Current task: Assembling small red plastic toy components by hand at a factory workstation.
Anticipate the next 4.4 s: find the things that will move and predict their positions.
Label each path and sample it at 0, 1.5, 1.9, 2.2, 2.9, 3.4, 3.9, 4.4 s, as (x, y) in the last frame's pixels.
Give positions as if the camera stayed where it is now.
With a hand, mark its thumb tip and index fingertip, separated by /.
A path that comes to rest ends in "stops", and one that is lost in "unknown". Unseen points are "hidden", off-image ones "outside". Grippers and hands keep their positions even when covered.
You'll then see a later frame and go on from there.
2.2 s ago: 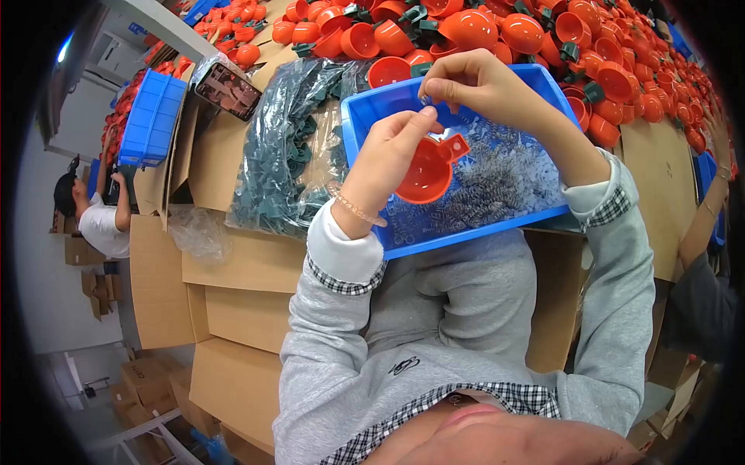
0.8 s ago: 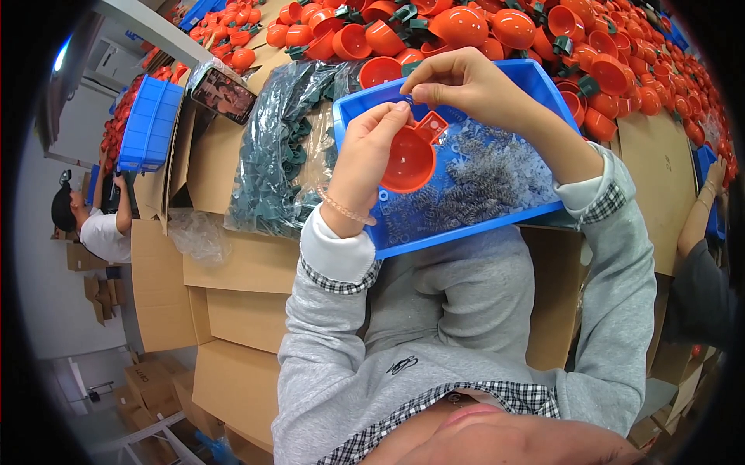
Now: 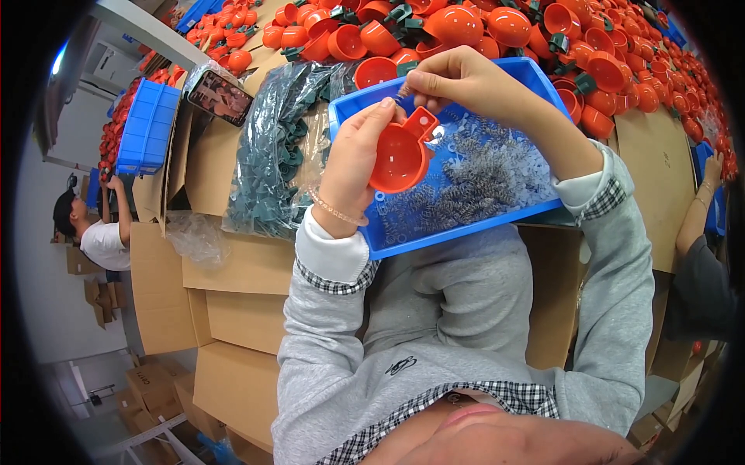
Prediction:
red plastic cup: (398, 157) (403, 159) (402, 161) (400, 159) (404, 141) (405, 138) (427, 203) (408, 240)
small metal spring: (402, 93) (404, 107) (402, 98) (404, 99) (415, 103) (410, 102) hidden hidden
left hand: (384, 101)/(405, 112) (392, 106)/(407, 122) (389, 102)/(409, 128) (383, 101)/(403, 124) (386, 107)/(408, 103) (387, 103)/(409, 92) (443, 164)/(468, 176) (438, 217)/(465, 235)
right hand: (410, 83)/(403, 88) (411, 106)/(410, 110) (414, 100)/(405, 86) (416, 103)/(405, 87) (422, 104)/(417, 88) (421, 105)/(418, 89) (339, 110)/(333, 102) (343, 161)/(332, 151)

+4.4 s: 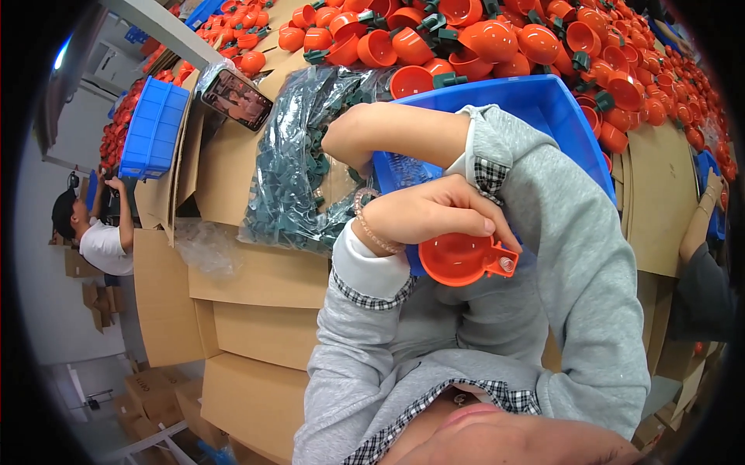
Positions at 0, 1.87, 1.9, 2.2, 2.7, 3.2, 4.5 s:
red plastic cup: (458, 256) (438, 153) (439, 153) (435, 155) (431, 157) (430, 154) (438, 153)
left hand: (490, 234)/(510, 250) (406, 112)/(446, 118) (405, 112)/(445, 119) (401, 116)/(439, 120) (401, 126)/(435, 122) (400, 121)/(429, 117) (405, 121)/(441, 122)
right hand: (371, 171)/(359, 160) (478, 131)/(454, 96) (478, 131)/(454, 96) (478, 140)/(453, 108) (474, 140)/(448, 108) (475, 133)/(443, 105) (481, 130)/(450, 97)

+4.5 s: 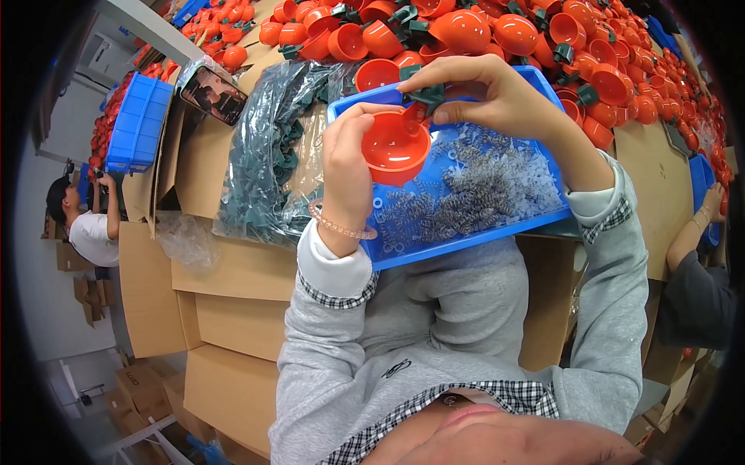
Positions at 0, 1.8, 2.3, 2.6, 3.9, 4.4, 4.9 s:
brown cardboard sheet: (241, 323) (241, 323) (241, 323) (234, 327) (251, 327) (244, 332) (195, 341)
left hand: (360, 115)/(399, 115) (328, 130)/(296, 104) (235, 309)/(229, 313) (252, 274)/(238, 277) (253, 328)/(249, 338) (232, 341)/(234, 338) (168, 352)/(173, 334)
right hand: (440, 122)/(405, 89) outside (387, 89)/(380, 91) (394, 97)/(388, 95) (387, 111)/(379, 110) stops

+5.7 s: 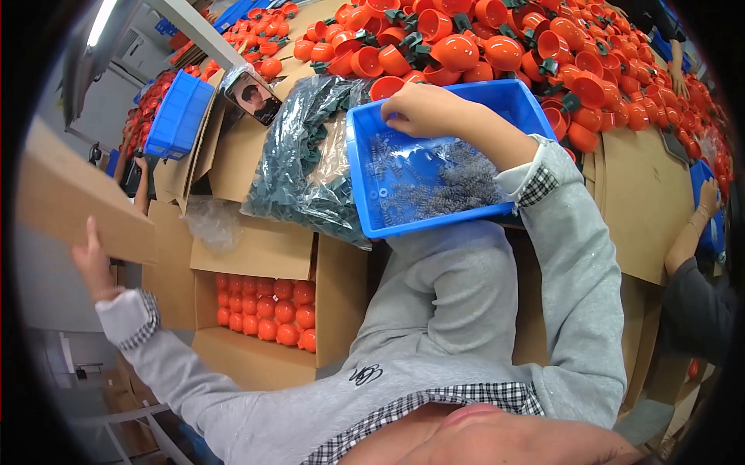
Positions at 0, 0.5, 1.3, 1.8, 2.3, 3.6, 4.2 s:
brown cardboard sheet: (82, 203) (150, 119) (132, 109) (143, 129) (153, 125) (157, 120) (157, 120)
left hand: (90, 220)/(88, 214) (145, 144)/(140, 132) (96, 105)/(87, 100) (99, 123)/(94, 113) (109, 111)/(104, 102) (299, 304)/(269, 302) (227, 288)/(247, 284)
right hand: (395, 123)/(391, 119) (399, 123)/(393, 121) (401, 125)/(396, 121) (404, 126)/(398, 123) (406, 128)/(401, 123) (423, 168)/(418, 165) (411, 133)/(411, 134)

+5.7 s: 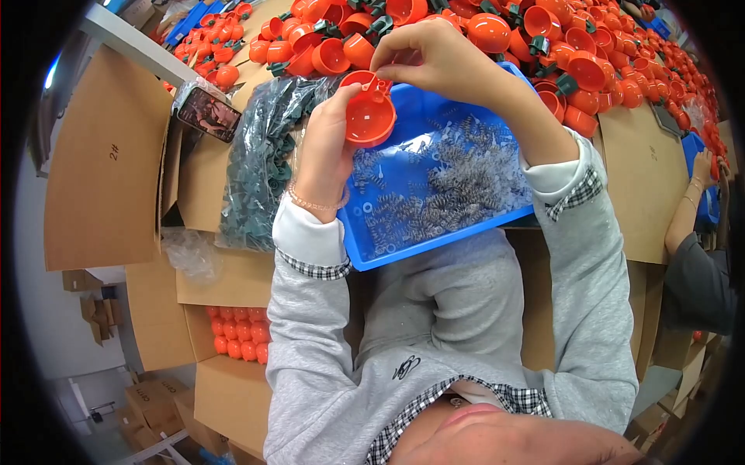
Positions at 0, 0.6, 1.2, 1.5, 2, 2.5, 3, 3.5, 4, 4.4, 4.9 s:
red plastic cup: (367, 114) (373, 128) (360, 123) (361, 122) (356, 113) (375, 116) (363, 115) (319, 240) (286, 310) (296, 279) (381, 130)
small metal spring: hidden hidden hidden hidden hidden (382, 78) (380, 72) (331, 202) (294, 282) (301, 244) (385, 97)
left hand: (352, 86)/(366, 87) (362, 89)/(377, 89) (356, 81)/(366, 88) (359, 82)/(369, 89) (336, 80)/(351, 82) (352, 87)/(373, 77) (341, 81)/(372, 71) (290, 208)/(331, 192) (264, 289)/(291, 274) (275, 274)/(298, 238) (356, 112)/(375, 90)
right hand: (385, 74)/(380, 65) (386, 99)/(383, 86) (414, 142)/(406, 140) (423, 147)/(413, 140) (415, 129)/(412, 127) (388, 74)/(385, 65) (382, 65)/(364, 49) (307, 134)/(314, 128) (303, 197)/(278, 185) (298, 191)/(286, 178) (403, 68)/(391, 60)

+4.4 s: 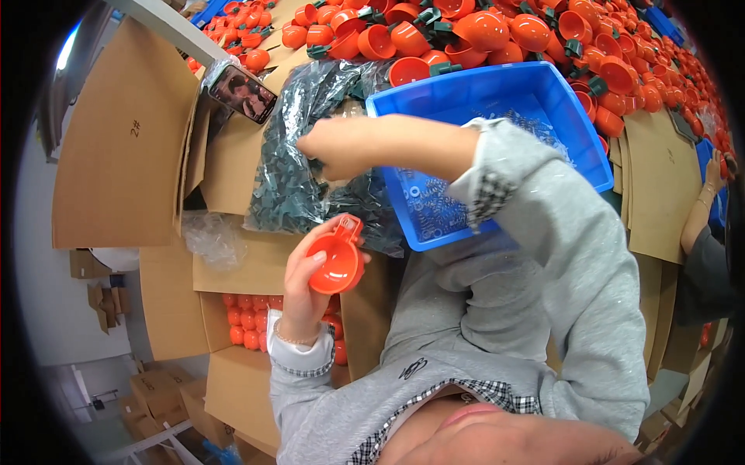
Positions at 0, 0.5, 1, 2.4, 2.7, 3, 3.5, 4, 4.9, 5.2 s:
red plastic cup: (334, 263) (429, 115) (421, 100) (413, 113) (421, 90) (409, 95) outside (376, 67) stops
red plastic cup: hidden hidden hidden hidden hidden hidden hidden hidden (308, 290) (404, 143)
dark green plastic clip: hidden (458, 58) (462, 55) (444, 86) (451, 72) (443, 82) outside (393, 61) stops
small metal spring: (348, 224) (444, 82) hidden hidden hidden hidden hidden hidden hidden hidden
left hand: (321, 253)/(343, 219) (418, 93)/(432, 75) (392, 75)/(427, 72) (380, 84)/(418, 85) (441, 87)/(416, 66) (419, 80)/(398, 80) (238, 224)/(233, 219) (324, 305)/(303, 305) (284, 302)/(307, 244) (350, 123)/(384, 86)
right hand: (340, 173)/(327, 159) (458, 57)/(443, 49) (459, 61)/(448, 47) (449, 107)/(423, 86) (450, 95)/(430, 71) (439, 94)/(423, 73) (432, 28)/outside (443, 160)/(431, 149) (437, 136)/(431, 139) (444, 135)/(440, 134)

